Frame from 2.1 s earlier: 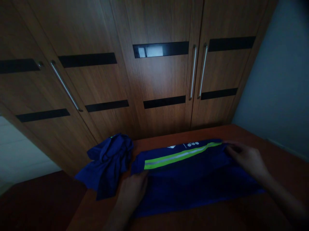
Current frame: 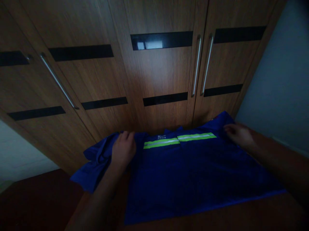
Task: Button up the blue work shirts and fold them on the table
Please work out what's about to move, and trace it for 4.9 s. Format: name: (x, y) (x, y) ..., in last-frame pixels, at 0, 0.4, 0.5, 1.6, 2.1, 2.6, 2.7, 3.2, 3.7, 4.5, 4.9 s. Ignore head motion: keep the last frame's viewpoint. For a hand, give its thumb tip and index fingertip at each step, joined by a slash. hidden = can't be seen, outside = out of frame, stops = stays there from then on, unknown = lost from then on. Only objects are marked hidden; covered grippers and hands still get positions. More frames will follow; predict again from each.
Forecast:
blue work shirt with green reflective stripe: (188, 170) (190, 172) (190, 173) (195, 188) (191, 194) (181, 175) (181, 175) (183, 177) (183, 172) (182, 179) (184, 179)
left hand: (134, 141)/(135, 135) (157, 163)/(155, 154) (157, 163)/(155, 156) unknown
right hand: (232, 128)/(228, 125) (227, 141)/(224, 137) (219, 146)/(216, 141) (195, 184)/(187, 171) (190, 149)/(187, 145) (186, 132)/(186, 128) (186, 130)/(185, 126) (188, 153)/(190, 143) (196, 142)/(194, 141) (184, 164)/(189, 166) (183, 177)/(179, 177)

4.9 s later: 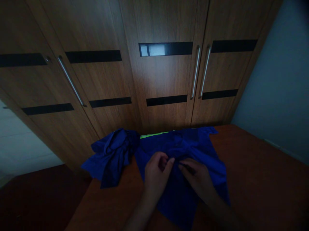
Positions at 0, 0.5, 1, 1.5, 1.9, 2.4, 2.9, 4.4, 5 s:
left hand: (173, 160)/(169, 159) (180, 174)/(174, 174) (170, 171)/(175, 166) (172, 167)/(173, 170) (168, 168)/(174, 168) (138, 154)/(145, 150) (150, 182)/(159, 174) (166, 165)/(172, 162) (156, 175)/(162, 178)
right hand: (180, 166)/(177, 166) (177, 165)/(175, 170) (179, 162)/(175, 163) (177, 166)/(171, 164) (174, 166)/(171, 170) (215, 151)/(215, 156) (198, 165)/(194, 158) (185, 161)/(180, 157) (211, 165)/(207, 163)

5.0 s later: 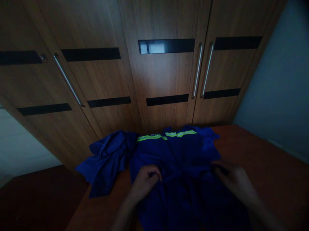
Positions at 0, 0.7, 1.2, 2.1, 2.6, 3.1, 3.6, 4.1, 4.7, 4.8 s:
left hand: (157, 179)/(163, 183) (179, 171)/(179, 171) (176, 168)/(181, 169) (176, 170)/(180, 173) (170, 164)/(175, 162) (161, 168)/(163, 168) (179, 160)/(180, 159) (175, 158)/(179, 158) (175, 159)/(179, 162) (175, 160)/(179, 163)
right hand: (215, 169)/(210, 166) (181, 155)/(180, 159) (185, 159)/(180, 158) (183, 170)/(178, 165) (200, 155)/(196, 151) (200, 159)/(192, 151) (186, 150)/(184, 148) (182, 157)/(176, 153) (182, 159)/(175, 156) (181, 159)/(176, 157)

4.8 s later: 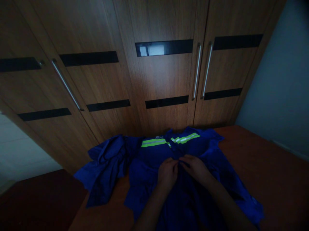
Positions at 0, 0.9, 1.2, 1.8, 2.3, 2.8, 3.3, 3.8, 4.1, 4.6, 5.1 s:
left hand: (176, 165)/(179, 168) (164, 168)/(165, 174) (167, 166)/(169, 162) (180, 166)/(184, 165) (177, 164)/(180, 167) (177, 166)/(182, 169) (175, 166)/(180, 169) (156, 158)/(159, 159) (159, 164)/(162, 157) (176, 168)/(177, 162) (173, 166)/(179, 166)
right hand: (182, 163)/(177, 161) (204, 155)/(205, 161) (192, 155)/(186, 148) (196, 152)/(195, 146) (184, 166)/(178, 161) (182, 167)/(179, 167) (183, 165)/(178, 167) (210, 150)/(208, 154) (198, 155)/(193, 151) (182, 163)/(178, 163) (181, 163)/(176, 162)

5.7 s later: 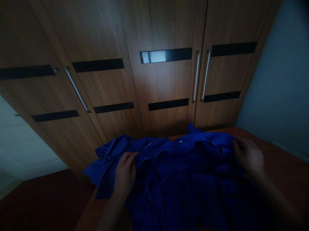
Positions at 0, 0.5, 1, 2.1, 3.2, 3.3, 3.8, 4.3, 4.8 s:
blue work shirt with green reflective stripe: (186, 178) (186, 175) (187, 175) (123, 166) (118, 169) stops
left hand: (137, 161)/(143, 155) (187, 230)/(173, 174) (175, 160)/(176, 150) (119, 168)/(122, 154) (105, 181)/(117, 163) (117, 179)/(124, 163) (175, 164)/(178, 170) (177, 169)/(178, 176) (176, 170)/(177, 176)
right hand: (231, 143)/(231, 140) (195, 169)/(193, 166) unknown

